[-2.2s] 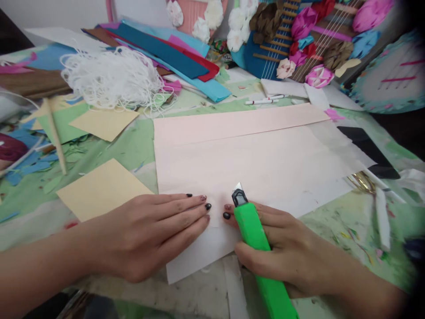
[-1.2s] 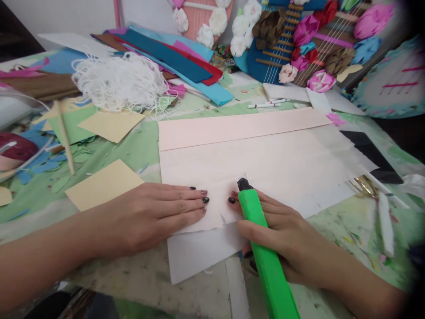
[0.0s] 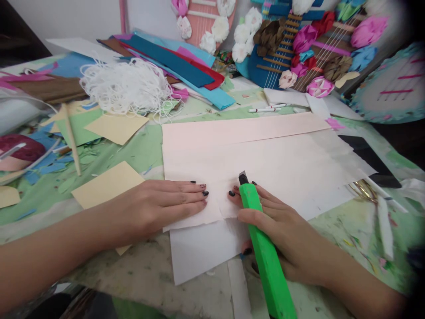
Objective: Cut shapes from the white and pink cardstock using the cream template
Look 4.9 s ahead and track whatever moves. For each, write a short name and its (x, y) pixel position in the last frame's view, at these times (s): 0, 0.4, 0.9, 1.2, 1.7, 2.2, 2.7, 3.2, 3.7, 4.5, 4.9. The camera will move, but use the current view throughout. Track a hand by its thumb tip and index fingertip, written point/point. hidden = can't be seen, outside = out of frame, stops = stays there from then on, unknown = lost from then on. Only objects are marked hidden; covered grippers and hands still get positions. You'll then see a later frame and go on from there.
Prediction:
green utility knife: (264, 250) (265, 250) (262, 251) (261, 251) (259, 239) (260, 238) (260, 239) (250, 230) (246, 216) (245, 213) (239, 207)
large pale pink paper sheet: (262, 169) (262, 170) (262, 170) (263, 170) (263, 170) (262, 170) (264, 171) (262, 168) (256, 164) stops
left hand: (182, 215)/(209, 209) (182, 222)/(214, 207) (181, 215)/(215, 205) (182, 213)/(215, 203) (181, 205)/(207, 198) (182, 207)/(207, 199) (180, 203)/(208, 197) (186, 202)/(206, 191) (183, 197)/(203, 189) (187, 199)/(209, 180) (186, 203)/(204, 184)
right hand: (248, 246)/(235, 223) (249, 248)/(231, 217) (249, 252)/(223, 226) (250, 254)/(226, 229) (248, 238)/(228, 212) (248, 236)/(229, 212) (249, 237)/(229, 212) (237, 228)/(217, 204) (232, 219)/(219, 196) (232, 217)/(217, 191) (229, 212)/(211, 187)

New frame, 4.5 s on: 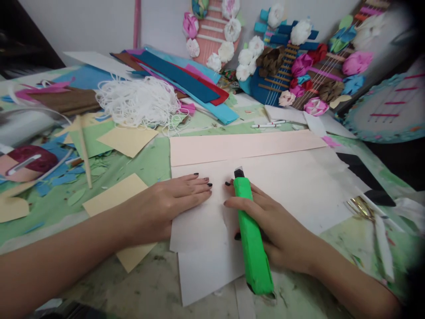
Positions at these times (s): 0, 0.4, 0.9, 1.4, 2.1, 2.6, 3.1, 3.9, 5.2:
green utility knife: (252, 230) (246, 224) (247, 223) (246, 224) (247, 198) (234, 198) (254, 173) (254, 159) (250, 152)
left hand: (195, 215)/(218, 198) (194, 218)/(212, 200) (192, 221)/(212, 201) (192, 215)/(212, 200) (193, 229)/(221, 208) (191, 239)/(222, 218) (188, 236)/(223, 217) (195, 146)/(187, 153) (185, 150)/(183, 150)
right hand: (238, 234)/(224, 208) (235, 229)/(219, 203) (239, 228)/(220, 202) (240, 229)/(219, 201) (236, 202)/(218, 186) (226, 195)/(211, 188) (241, 172)/(234, 150) (260, 149)/(248, 142) (254, 153)/(245, 146)

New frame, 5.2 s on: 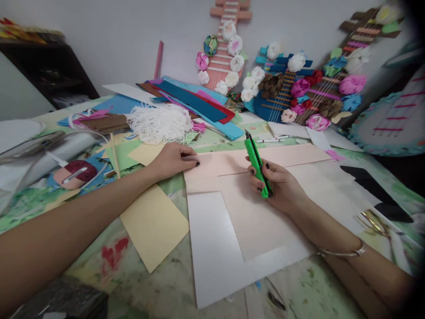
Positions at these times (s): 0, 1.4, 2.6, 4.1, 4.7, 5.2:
green utility knife: (256, 166) (256, 169) (256, 171) (255, 184) (250, 184) (246, 181)
left hand: (198, 163)/(196, 163) (197, 163)/(195, 163) (198, 163)/(197, 157) (199, 153)/(197, 151) stops
right hand: (259, 167)/(251, 160) (258, 163)/(258, 169) (259, 160)/(254, 170) (266, 193)/(255, 184) (264, 186)/(245, 177) (263, 181)/(246, 175)

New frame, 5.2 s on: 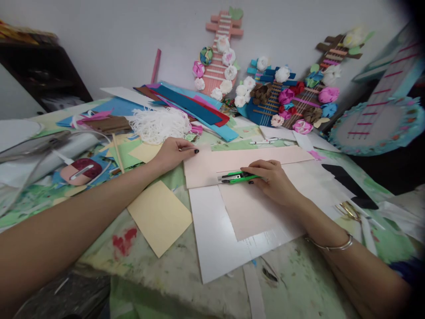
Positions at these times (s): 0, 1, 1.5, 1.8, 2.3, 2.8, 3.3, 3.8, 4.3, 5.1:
green utility knife: (242, 177) (244, 181) (244, 180) (245, 182) (248, 184) (249, 184) (246, 186) (245, 187) (249, 187) (245, 189)
right hand: (257, 177)/(242, 171) (260, 181)/(244, 175) (260, 179)/(245, 173) (262, 181)/(245, 176) (269, 185)/(251, 178) (268, 187)/(248, 179) (263, 190)/(245, 181) (258, 190)/(245, 181) (264, 190)/(249, 181) (259, 191)/(245, 184)

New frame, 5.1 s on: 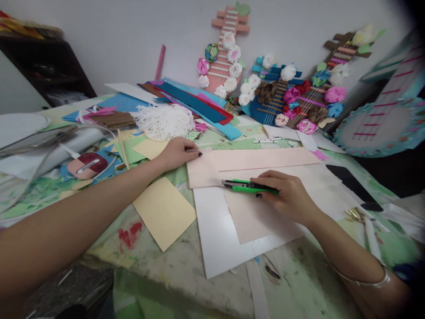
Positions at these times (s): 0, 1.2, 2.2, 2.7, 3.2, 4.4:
right hand: (263, 190)/(249, 182) (263, 189)/(252, 181) (259, 190)/(248, 183) (255, 191)/(245, 182) (257, 192)/(246, 183) (253, 194)/(242, 185)

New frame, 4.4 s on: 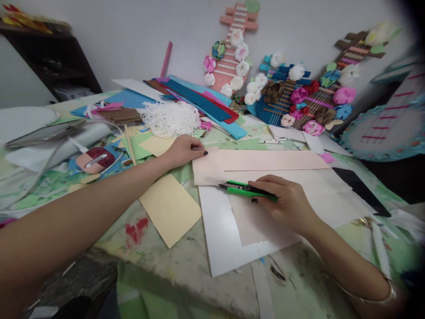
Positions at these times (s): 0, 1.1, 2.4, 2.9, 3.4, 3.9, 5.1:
green utility knife: (248, 191) (250, 190) (245, 193) (240, 190) (239, 192) (245, 192) (239, 194)
right hand: (259, 194)/(248, 185) (262, 194)/(249, 185) (257, 196)/(245, 186) (252, 194)/(242, 184) (252, 194)/(242, 185) (256, 195)/(245, 186) (251, 196)/(240, 188)

